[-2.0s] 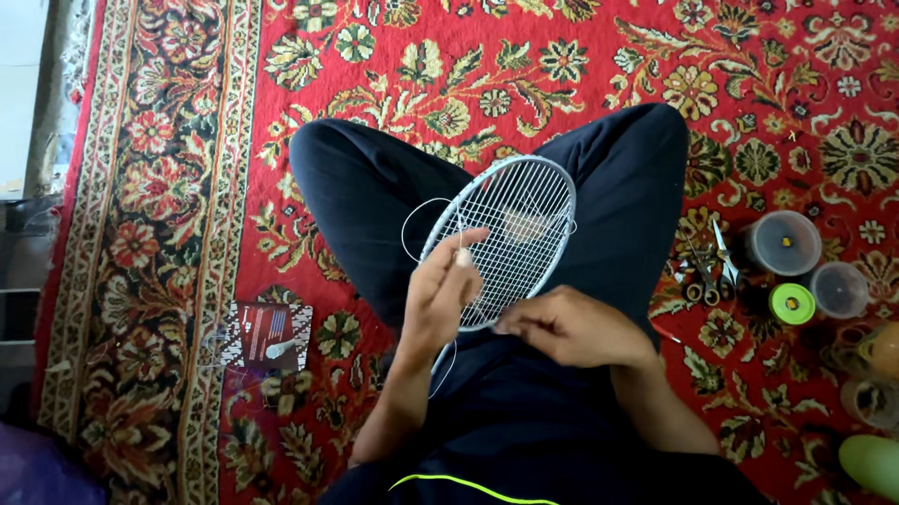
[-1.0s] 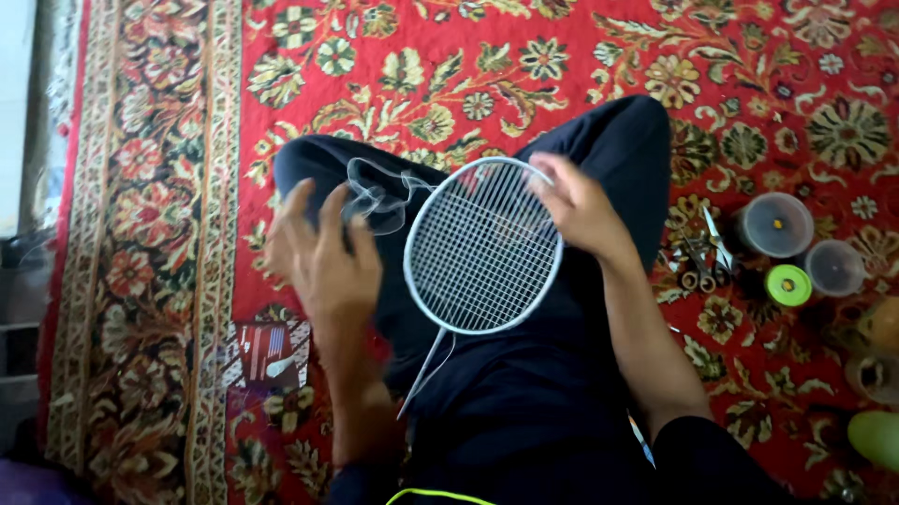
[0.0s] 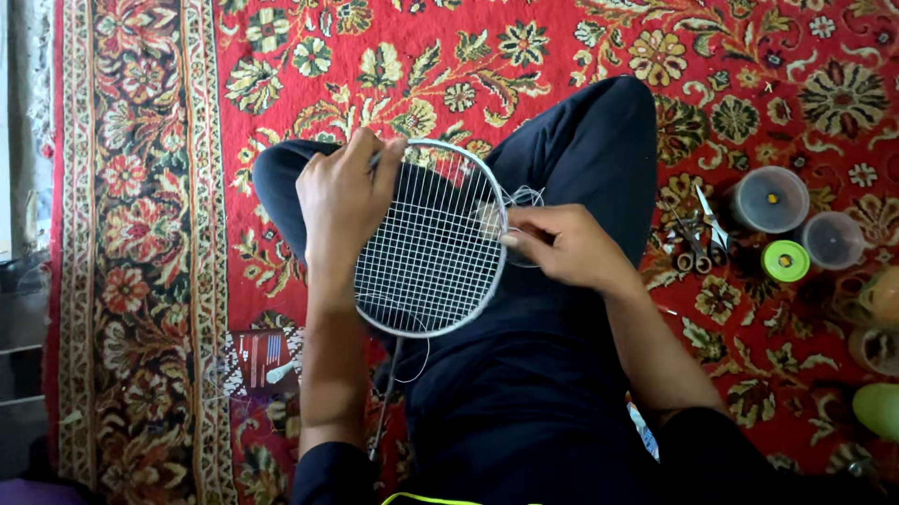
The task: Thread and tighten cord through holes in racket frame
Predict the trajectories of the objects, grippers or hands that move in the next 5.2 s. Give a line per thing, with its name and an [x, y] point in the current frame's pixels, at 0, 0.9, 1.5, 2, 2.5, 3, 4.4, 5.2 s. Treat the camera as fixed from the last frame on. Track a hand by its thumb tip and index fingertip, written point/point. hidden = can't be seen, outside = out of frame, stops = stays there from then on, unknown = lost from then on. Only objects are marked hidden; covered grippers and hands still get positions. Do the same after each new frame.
silver badminton racket: [424, 244] [394, 240] [400, 235] [433, 241] [467, 254] [472, 254] [444, 240] [440, 242]
white racket string: [523, 210] [519, 192] [527, 183] [529, 222] [570, 243] [576, 222] [566, 209] [556, 200]
left hand: [404, 141]/[379, 160] [364, 137]/[338, 161] [370, 136]/[344, 157] [407, 144]/[400, 165] [405, 199]/[413, 208] [347, 197]/[342, 167] [394, 196]/[355, 151] [378, 185]/[390, 185]
right hand: [506, 239]/[499, 229] [619, 134]/[612, 121] [628, 131]/[615, 125] [506, 233]/[507, 186] [578, 235]/[593, 265] [612, 182]/[624, 165] [616, 202]/[598, 193] [536, 259]/[542, 283]

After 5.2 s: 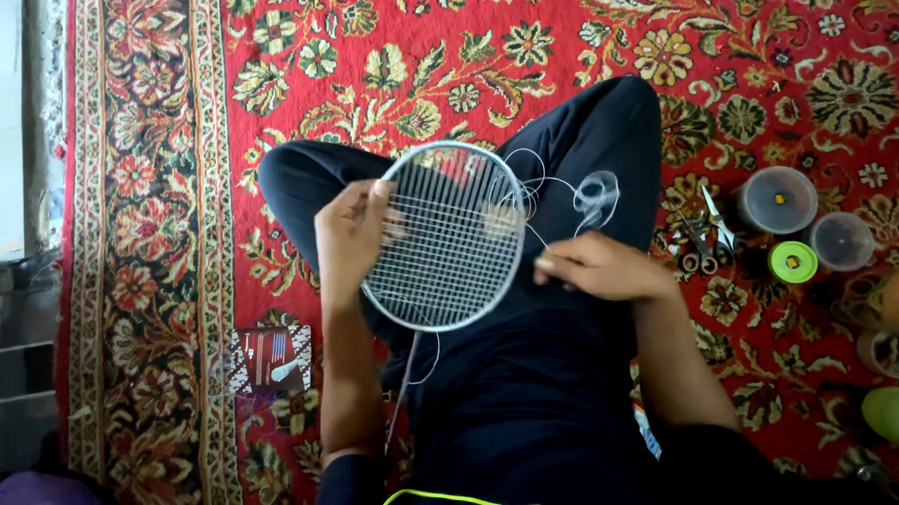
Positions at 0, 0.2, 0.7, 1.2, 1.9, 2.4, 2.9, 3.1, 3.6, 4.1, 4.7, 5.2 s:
silver badminton racket: [442, 243] [444, 246] [451, 254] [415, 242] [403, 238] stops
white racket string: [559, 201] [540, 234] [550, 219] [550, 212] [556, 195] [537, 214] [561, 214] [566, 222] [542, 227] [543, 237] [540, 244] [532, 242]
left hand: [381, 186]/[393, 186] [385, 193]/[394, 197] [396, 202]/[395, 216] [354, 187]/[353, 205] [390, 211]/[401, 203] [486, 241]/[499, 248] [439, 228]/[444, 211] [472, 221]/[459, 206] [591, 279]/[580, 241] [511, 230]/[526, 235] [549, 262]/[554, 253] [549, 268]/[558, 265]
right hand: [539, 260]/[545, 284] [597, 221]/[560, 202] [547, 238]/[592, 257] [632, 216]/[616, 225] [741, 140]/[744, 140] [622, 205]/[622, 206] [736, 175]/[730, 170] [673, 202]/[676, 201] [599, 238]/[598, 236] [569, 256]/[566, 251] [578, 260]/[579, 257] [562, 278]/[570, 282]

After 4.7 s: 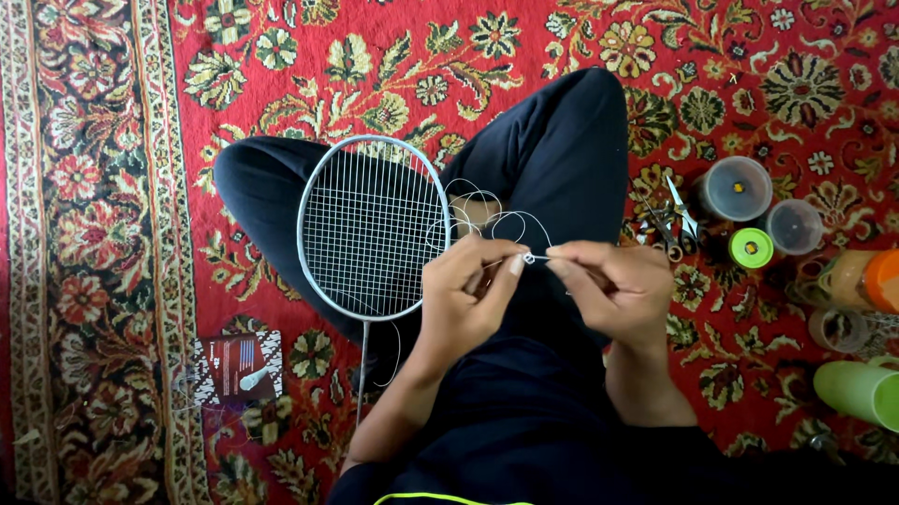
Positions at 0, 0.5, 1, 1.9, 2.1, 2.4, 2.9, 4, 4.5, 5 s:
white racket string: [514, 238] [506, 237] [501, 237] [492, 235] [492, 231] [491, 232] [486, 230] [506, 224] [492, 220] [499, 239]
left hand: [523, 257]/[528, 248] [523, 264]/[533, 260] [522, 265]/[529, 264] [524, 269]/[531, 268] [530, 270]/[534, 268] [531, 271]/[534, 268] [525, 265]/[528, 265] [385, 209]/[390, 205] [307, 196]/[311, 193] [226, 168]/[270, 138]
right hand: [553, 254]/[553, 251] [537, 273]/[545, 276] [537, 270]/[545, 278] [540, 276]/[540, 278] [537, 271]/[538, 275] [544, 262]/[542, 269] [537, 262]/[534, 266] [825, 269]/[778, 283] [708, 211]/[670, 231] [783, 235]/[736, 225]

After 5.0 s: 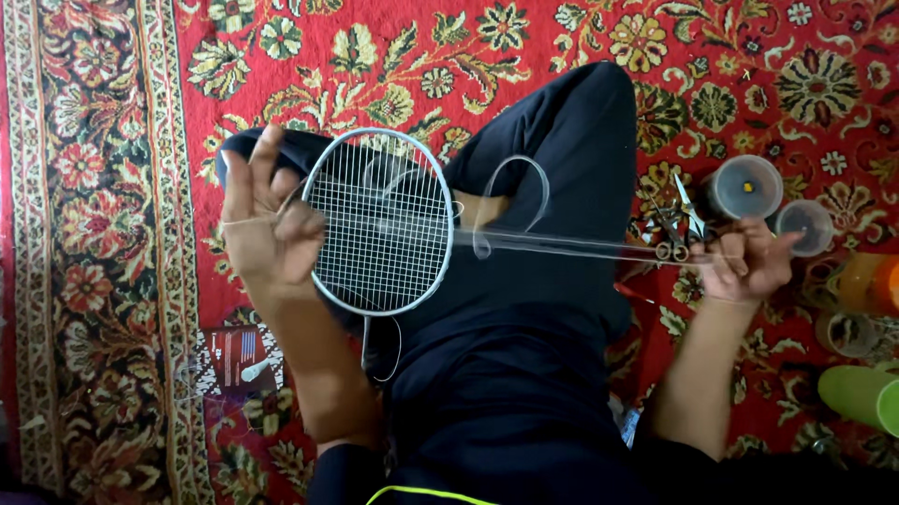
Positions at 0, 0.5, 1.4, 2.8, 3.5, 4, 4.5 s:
white racket string: [503, 236] [517, 229] [544, 271] [471, 306] [539, 229] [510, 261] [530, 335]
left hand: [227, 160]/[272, 129] [482, 240]/[419, 164] [498, 288]/[512, 295] [466, 228]/[473, 220] [504, 275]/[499, 229] [370, 311]/[368, 266] [435, 325]/[424, 324]
right hand: [793, 236]/[745, 225] [690, 213]/[694, 184] [605, 286]/[575, 292] [517, 278]/[512, 274] [616, 252]/[604, 246] [694, 186]/[689, 177] [668, 129]/[661, 128]

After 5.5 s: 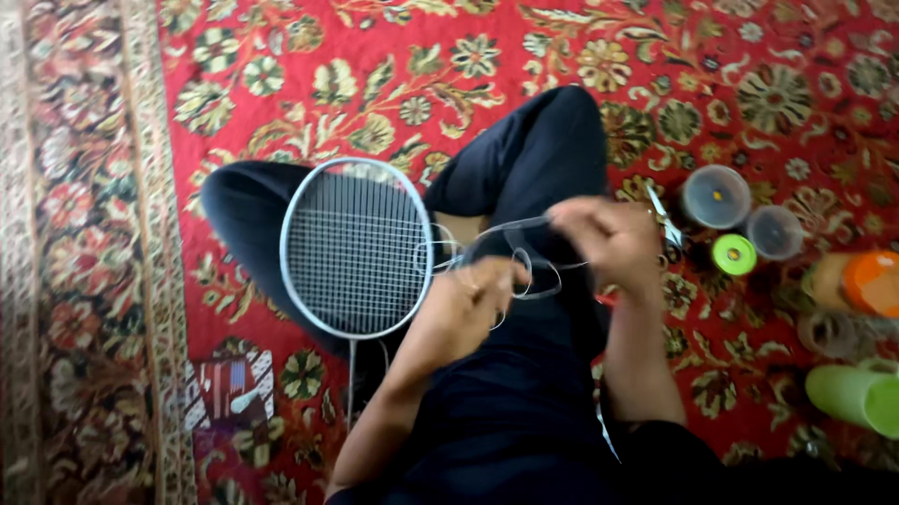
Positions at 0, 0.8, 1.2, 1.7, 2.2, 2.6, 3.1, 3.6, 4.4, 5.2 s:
silver badminton racket: [357, 255] [357, 255] [363, 252] [419, 283] [424, 288] [425, 288] [425, 287] [428, 287] [421, 269] [434, 285]
white racket string: [517, 260] [514, 289] [484, 291] [475, 309] [476, 314] [481, 311] [489, 311] [492, 309] [493, 290] [508, 291]
left hand: [508, 283]/[526, 283] [496, 343]/[517, 342] [335, 186]/[307, 174] [405, 186]/[396, 194] [416, 190]/[405, 196] [411, 192]/[392, 194] [405, 194]/[378, 196] [407, 200]/[373, 200] [406, 192]/[363, 190] [433, 256]/[401, 200]
right hand: [556, 211]/[550, 210] [567, 171]/[569, 166] [525, 204]/[528, 204] [494, 271]/[490, 278] [491, 288]/[493, 288] [497, 287]/[498, 289] [493, 287]/[489, 284] [507, 284]/[512, 251] [503, 249]/[498, 231] [493, 246]/[498, 237]

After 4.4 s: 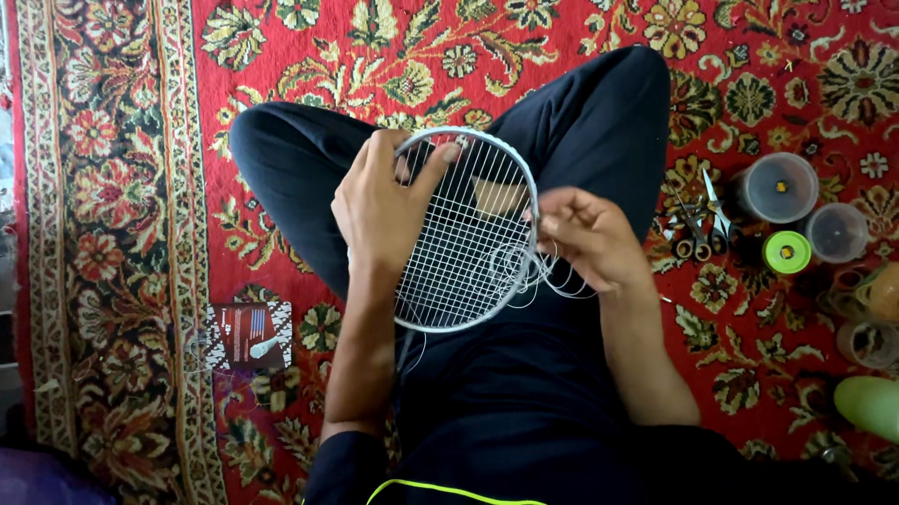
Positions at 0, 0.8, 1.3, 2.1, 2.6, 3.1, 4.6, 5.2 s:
silver badminton racket: [458, 237] [473, 253] [472, 245] [493, 257] [496, 261] [489, 267] [490, 267] [498, 267]
white racket string: [531, 267] [547, 269] [547, 264] [580, 268] [579, 271] [576, 273] [567, 275] [576, 277]
left hand: [458, 152]/[410, 145] [486, 227]/[457, 160] [457, 200]/[447, 144] [477, 232]/[478, 163] [490, 248]/[485, 171] [486, 249]/[480, 175] [487, 217]/[487, 184] [467, 201]/[474, 193]
right hand: [548, 224]/[544, 204] [537, 220]/[544, 210] [546, 225]/[551, 180] [550, 225]/[558, 154] [549, 211]/[559, 144] [542, 206]/[545, 147] [498, 197]/[484, 150] [489, 200]/[463, 142]

